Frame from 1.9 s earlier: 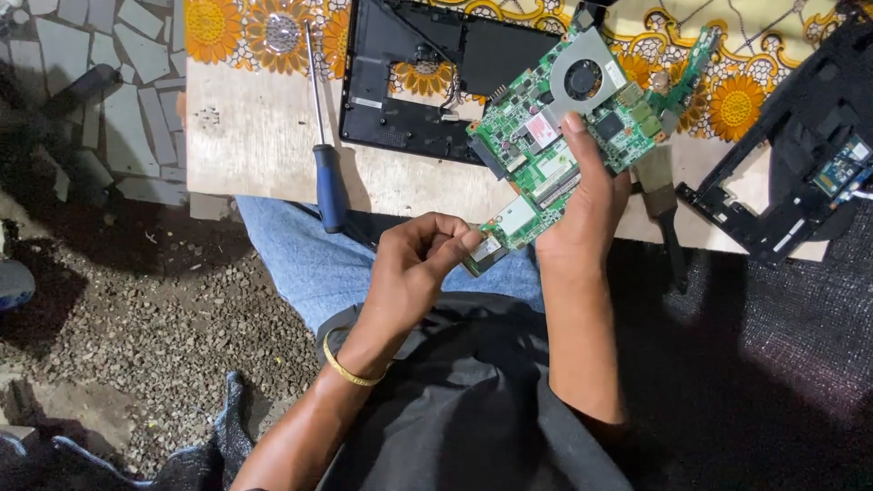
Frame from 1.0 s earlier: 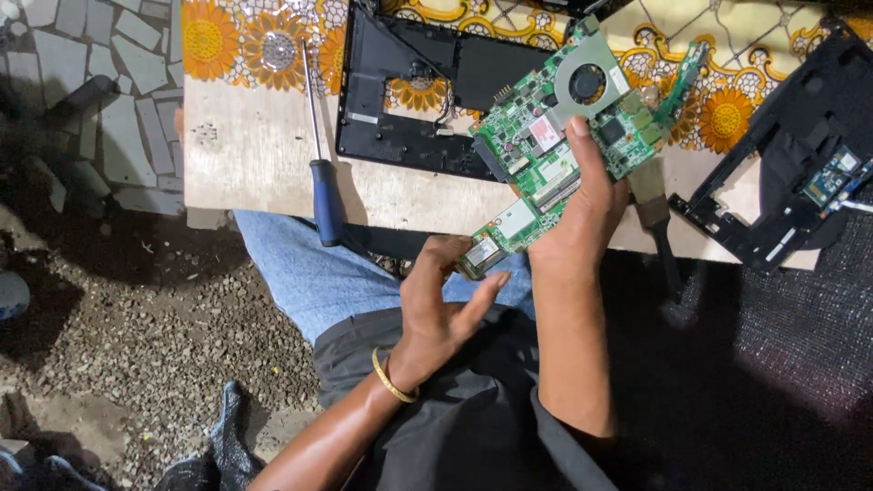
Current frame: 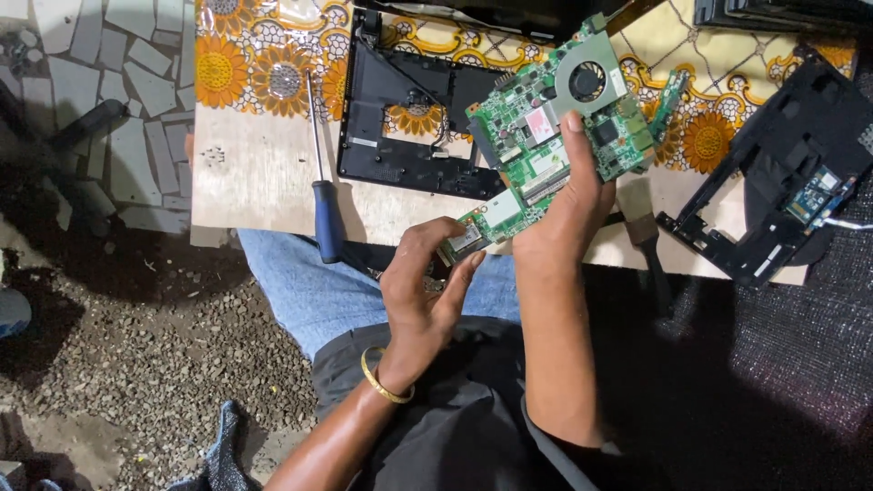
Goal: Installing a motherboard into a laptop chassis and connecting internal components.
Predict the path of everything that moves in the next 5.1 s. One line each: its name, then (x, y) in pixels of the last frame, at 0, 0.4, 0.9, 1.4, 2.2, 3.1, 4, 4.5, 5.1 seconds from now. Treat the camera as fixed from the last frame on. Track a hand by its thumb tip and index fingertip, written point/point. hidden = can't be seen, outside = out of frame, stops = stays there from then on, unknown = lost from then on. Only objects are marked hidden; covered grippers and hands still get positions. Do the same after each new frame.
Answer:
green motherboard with fan: (559, 134) (565, 130) (555, 129) (568, 125) (567, 123) (566, 132) (539, 144) (538, 150) (524, 133)
left hand: (479, 250)/(462, 224) (432, 236)/(444, 214) (475, 246)/(447, 210) (469, 234)/(462, 221) (474, 227)/(469, 223) (476, 240)/(473, 222) (465, 237)/(461, 225) (343, 203)/(298, 185) (341, 205)/(314, 196)
right hand: (580, 127)/(569, 120) (586, 122)/(569, 115) (574, 125)/(584, 124) (587, 123)/(599, 120) (587, 116)/(596, 126) (587, 126)/(589, 116) (469, 241)/(491, 204) (480, 235)/(498, 206) (468, 214)/(490, 193)

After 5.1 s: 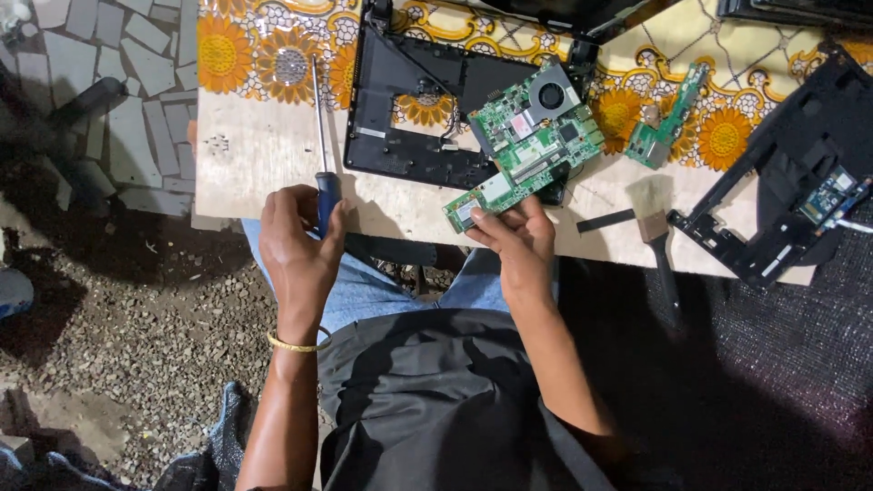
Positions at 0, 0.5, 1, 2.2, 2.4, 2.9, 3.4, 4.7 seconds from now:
blue-handled screwdriver: (326, 175) (325, 182) (185, 255) (416, 263) (425, 272) (450, 299) (454, 311) (450, 296)
left hand: (344, 203)/(316, 193) (335, 207)/(316, 201) (214, 284)/(234, 250) (398, 325)/(406, 268) (407, 326)/(407, 282) (422, 343)/(425, 302) (422, 350)/(428, 307) (423, 335)/(427, 295)
right hand: (473, 214)/(495, 192) (485, 241)/(547, 200) (314, 148)/(312, 136) (558, 171)/(555, 159) (568, 170)/(560, 183) (577, 185)/(575, 209) (584, 194)/(580, 216) (576, 183)/(553, 209)

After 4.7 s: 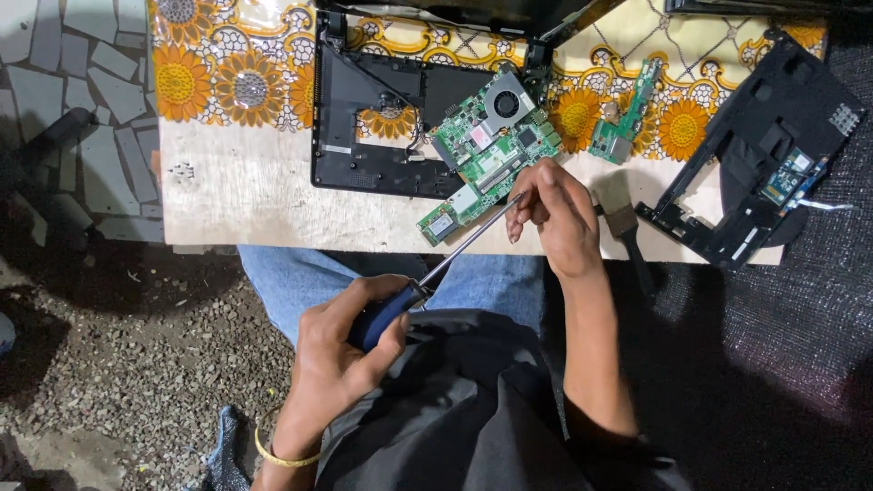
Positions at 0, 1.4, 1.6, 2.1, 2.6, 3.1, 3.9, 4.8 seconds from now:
blue-handled screwdriver: (421, 285) (348, 259) (354, 254) (358, 250) (368, 243) (401, 227) (453, 201) (410, 213)
left hand: (405, 328)/(406, 289) (317, 295)/(331, 258) (323, 287)/(337, 256) (326, 284)/(340, 252) (343, 259)/(353, 248) (384, 215)/(353, 245) (417, 207)/(375, 210) (359, 190)/(400, 159)
right hand: (544, 171)/(524, 198) (437, 215)/(435, 213) (436, 216)/(433, 216) (436, 218)/(432, 220) (432, 219)/(438, 229) (437, 220)/(434, 219) (446, 225)/(444, 224) (446, 232)/(445, 224)

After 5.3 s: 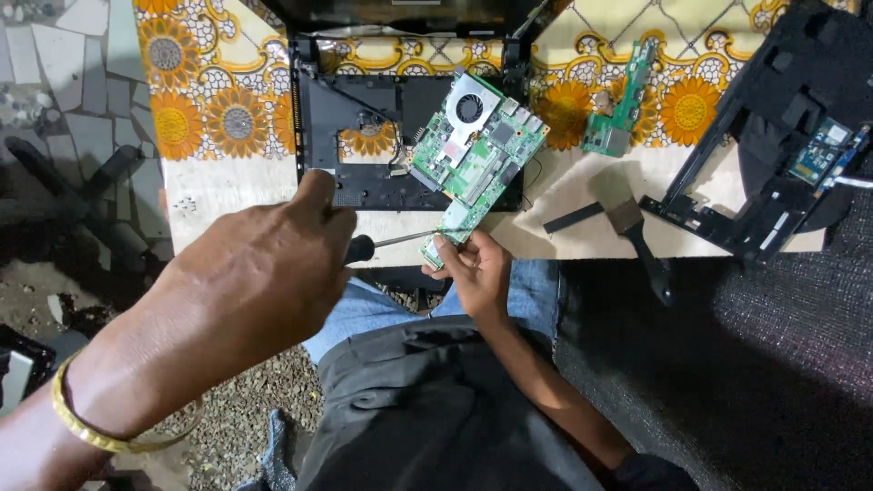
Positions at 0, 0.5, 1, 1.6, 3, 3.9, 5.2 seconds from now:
left hand: (334, 248)/(319, 238) (327, 280)/(333, 220) (334, 267)/(368, 246) (309, 259)/(339, 214) (362, 238)/(334, 232) (365, 263)/(329, 271) (375, 251)/(327, 269)

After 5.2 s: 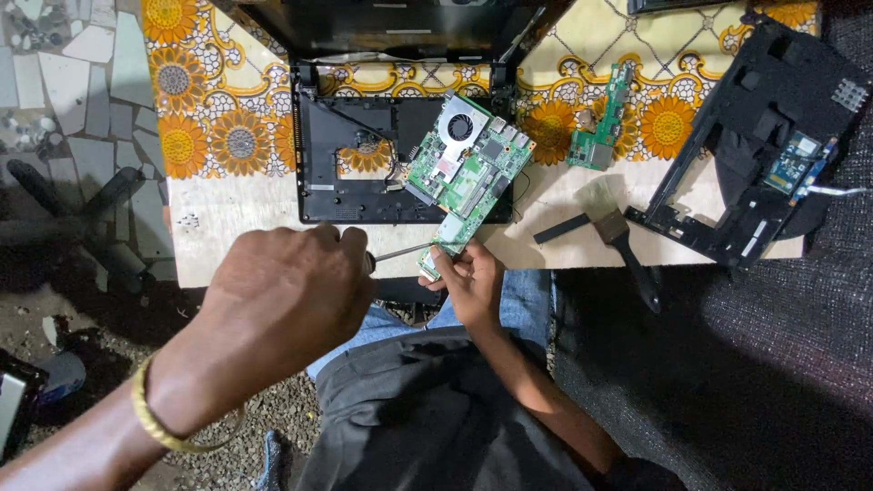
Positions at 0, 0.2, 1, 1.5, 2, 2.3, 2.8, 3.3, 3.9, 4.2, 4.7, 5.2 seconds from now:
green motherboard with fan: (468, 165) (468, 165) (467, 167) (467, 167) (467, 165) (466, 165) (472, 166) (475, 158) (373, 241) (362, 238) (392, 167) (397, 166)
blue-handled screwdriver: (374, 261) (368, 257) (385, 248) (362, 253) (358, 259) (386, 255) (406, 267) (197, 219) (230, 189) (259, 180) stops
left hand: (372, 269)/(326, 286) (349, 291)/(362, 226) (338, 242)/(364, 230) (335, 275)/(340, 243) (336, 261)/(322, 259) (350, 262)/(371, 258) (368, 294)/(368, 302) (191, 232)/(152, 210) (219, 234)/(202, 221) (313, 265)/(298, 260) (373, 211)/(359, 212) (370, 216)/(378, 226)
right hand: (435, 255)/(438, 246) (435, 257)/(437, 250) (433, 257)/(435, 251) (435, 256)/(434, 246) (435, 254)/(434, 243) (435, 256)/(434, 246) (438, 256)/(440, 245) (441, 254)/(441, 232) (411, 343)/(406, 334) (428, 309)/(427, 302) (570, 198)/(566, 215) (529, 163)/(546, 145)

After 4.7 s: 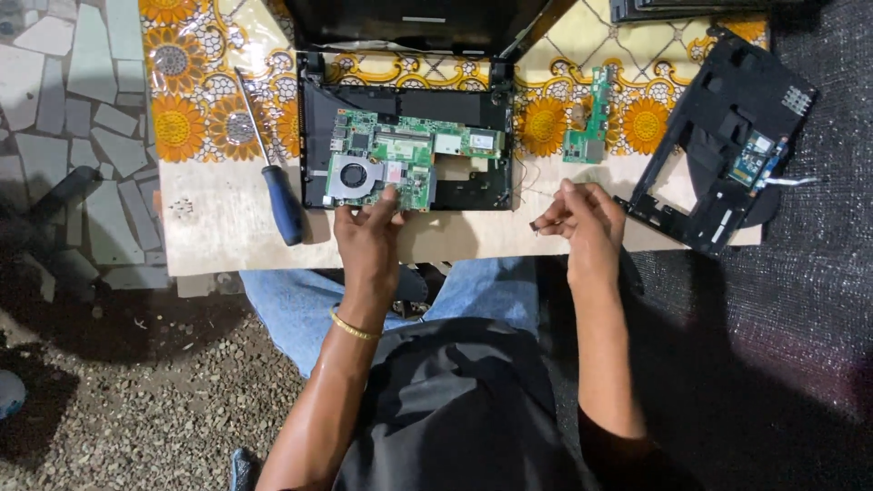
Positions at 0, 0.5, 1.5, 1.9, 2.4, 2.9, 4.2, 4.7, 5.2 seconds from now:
thin black wire: (525, 181) (525, 181) (527, 176) (520, 183) (540, 145) (495, 152) (510, 152) (518, 151) (503, 149)
left hand: (388, 194)/(371, 197) (387, 197)/(392, 208) (435, 239)/(444, 242) (506, 168)/(519, 192) (428, 150)/(435, 142) (427, 146)/(429, 138) (515, 156)/(511, 154) (518, 155)/(515, 156) (495, 151)/(494, 152)
right hand: (566, 183)/(561, 198) (524, 156)/(538, 142) (528, 185)/(524, 185) (536, 188)/(532, 187) (579, 151)/(573, 147) (500, 153)/(503, 150) (518, 159)/(515, 163) (530, 135)/(536, 127) (508, 149)/(509, 147)

